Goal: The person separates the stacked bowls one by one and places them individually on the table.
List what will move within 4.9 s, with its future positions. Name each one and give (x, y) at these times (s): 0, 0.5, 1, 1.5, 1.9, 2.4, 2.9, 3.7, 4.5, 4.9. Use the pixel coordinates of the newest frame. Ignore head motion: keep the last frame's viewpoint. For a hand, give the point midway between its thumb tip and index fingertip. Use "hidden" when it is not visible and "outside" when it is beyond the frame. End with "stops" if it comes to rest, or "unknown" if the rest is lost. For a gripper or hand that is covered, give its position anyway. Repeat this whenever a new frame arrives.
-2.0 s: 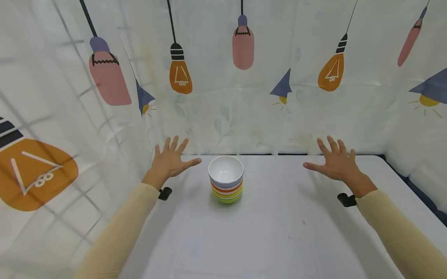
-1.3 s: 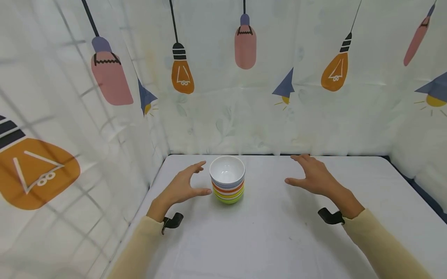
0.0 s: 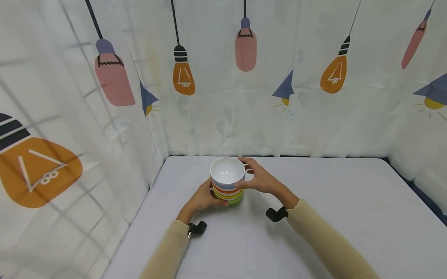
white bowl: (227, 170) (227, 171) (227, 170) (227, 170) (227, 170) (228, 167) (235, 159) (260, 158) (283, 156) (295, 154)
right hand: (229, 172) (224, 171) (222, 171) (223, 171) (223, 171) (222, 168) (230, 160) (257, 160) (280, 158) (291, 156)

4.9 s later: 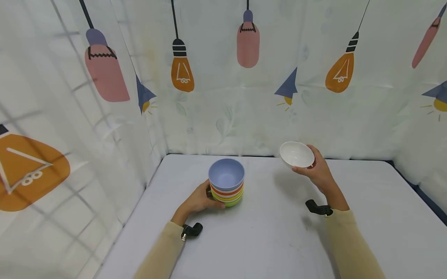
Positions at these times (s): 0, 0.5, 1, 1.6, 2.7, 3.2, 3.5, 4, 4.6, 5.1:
white bowl: (297, 155) (309, 161) (323, 168) (325, 169) (327, 165) (329, 163) (328, 164) (328, 165) stops
right hand: (293, 157) (307, 161) (321, 167) (326, 169) (330, 165) (332, 164) (332, 164) (332, 164) (336, 163) (338, 162)

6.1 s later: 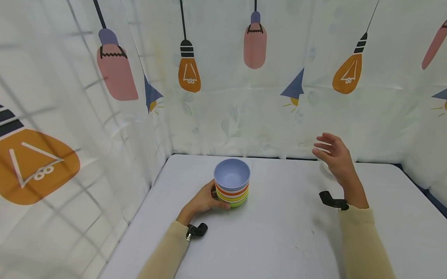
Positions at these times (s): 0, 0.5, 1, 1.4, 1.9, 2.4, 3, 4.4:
blue bowl: (232, 174) (232, 174) (232, 174) (232, 174) (232, 174) (232, 174) (232, 174) (242, 165)
right hand: (313, 142) (274, 152) (247, 168) (238, 176) (232, 176) (228, 175) (227, 175) (238, 167)

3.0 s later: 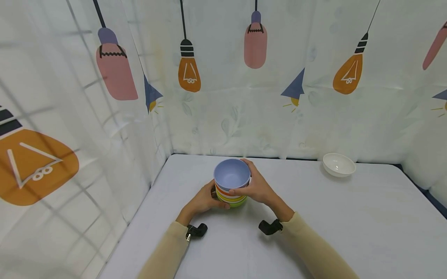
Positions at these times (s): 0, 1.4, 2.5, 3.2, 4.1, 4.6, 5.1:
blue bowl: (232, 174) (242, 166) (263, 155) (273, 153) (287, 152) (295, 155) (299, 159)
right hand: (227, 175) (238, 168) (258, 158) (270, 154) (286, 153) (292, 156) (297, 160)

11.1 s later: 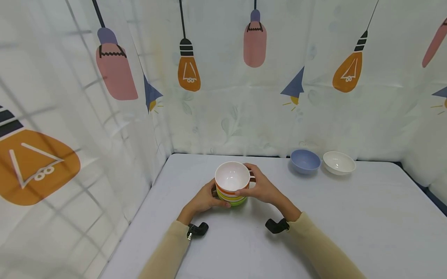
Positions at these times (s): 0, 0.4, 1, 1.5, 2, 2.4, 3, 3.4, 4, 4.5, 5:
pale pink bowl: (233, 176) (232, 176) (232, 176) (232, 176) (234, 174) (237, 170) (245, 164) (251, 160) (258, 157) (265, 159) (268, 164)
right hand: (231, 179) (228, 179) (227, 179) (228, 178) (229, 176) (232, 172) (239, 166) (246, 161) (253, 159) (258, 161) (263, 166)

